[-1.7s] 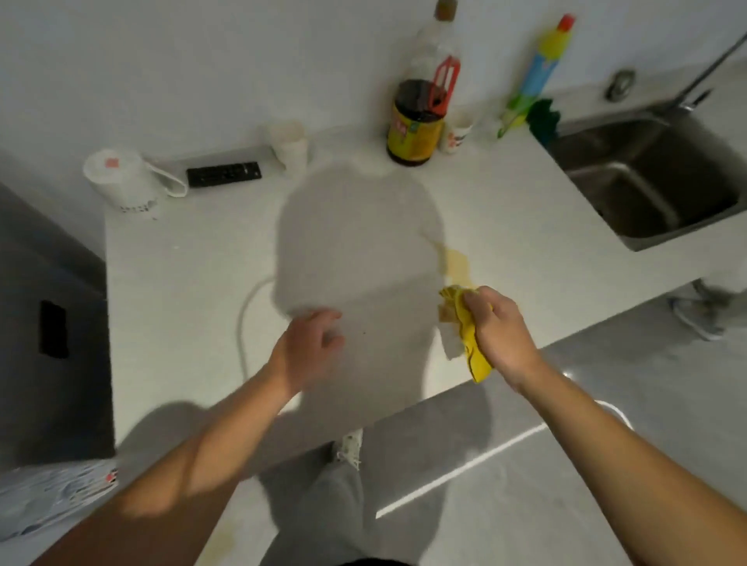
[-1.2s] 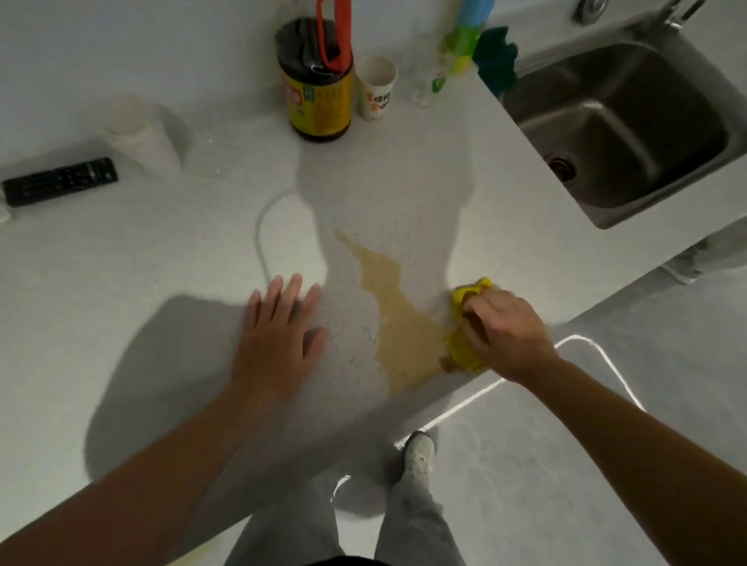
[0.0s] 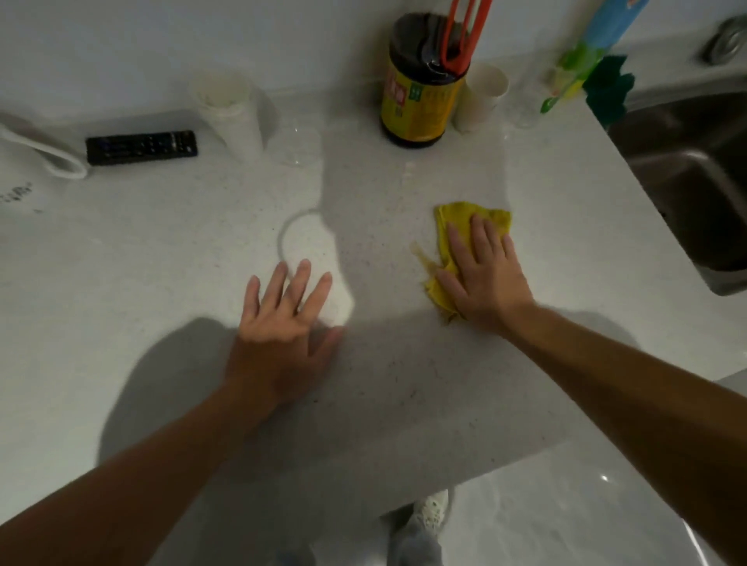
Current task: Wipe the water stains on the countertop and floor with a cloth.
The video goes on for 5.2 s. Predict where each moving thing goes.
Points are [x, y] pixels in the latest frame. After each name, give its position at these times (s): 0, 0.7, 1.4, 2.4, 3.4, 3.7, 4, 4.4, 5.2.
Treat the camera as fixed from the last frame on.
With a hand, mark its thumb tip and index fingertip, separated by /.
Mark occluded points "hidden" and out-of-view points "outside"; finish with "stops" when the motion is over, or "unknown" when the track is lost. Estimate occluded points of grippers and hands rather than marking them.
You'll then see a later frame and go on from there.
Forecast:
yellow cleaning cloth: [465, 254] [446, 237] [425, 344] [399, 305] [299, 520] outside outside outside [208, 540]
left hand: [335, 328]/[320, 275] [338, 324]/[319, 274] [302, 343]/[292, 307] [197, 414]/[179, 364] outside outside outside outside outside
right hand: [442, 270]/[459, 232] [413, 255]/[431, 212] [372, 367]/[418, 323] [363, 335]/[386, 278] [288, 525]/[317, 520] outside outside outside [205, 555]/[210, 528]

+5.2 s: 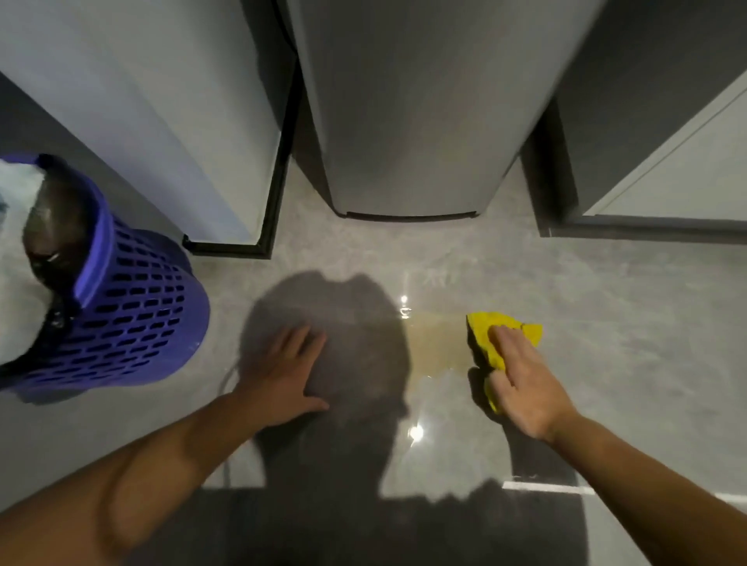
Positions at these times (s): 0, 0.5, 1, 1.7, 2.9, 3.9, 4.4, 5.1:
yellow cleaning cloth: [496, 348] [458, 304] [433, 385] [433, 415] [381, 313] [451, 325] [525, 346] [465, 393]
left hand: [331, 402]/[320, 328] [329, 407]/[320, 329] [306, 418]/[295, 334] [287, 435]/[276, 349] [289, 434]/[279, 347] [320, 419]/[328, 336] [319, 416]/[328, 337] [317, 418]/[328, 343]
right hand: [492, 370]/[499, 331] [442, 316]/[448, 280] [396, 404]/[432, 374] [402, 449]/[427, 404] [351, 329]/[377, 293] [427, 343]/[437, 302] [493, 365]/[515, 324] [460, 395]/[471, 380]

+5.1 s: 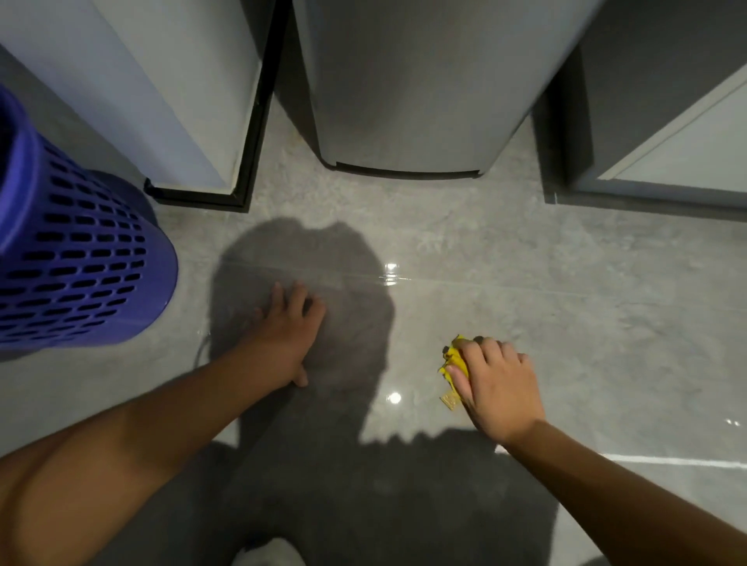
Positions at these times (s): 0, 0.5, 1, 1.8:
yellow cleaning cloth: [456, 365] outside hidden hidden
left hand: [299, 387]/[313, 308] outside unknown
right hand: [451, 368]/[464, 353] outside unknown

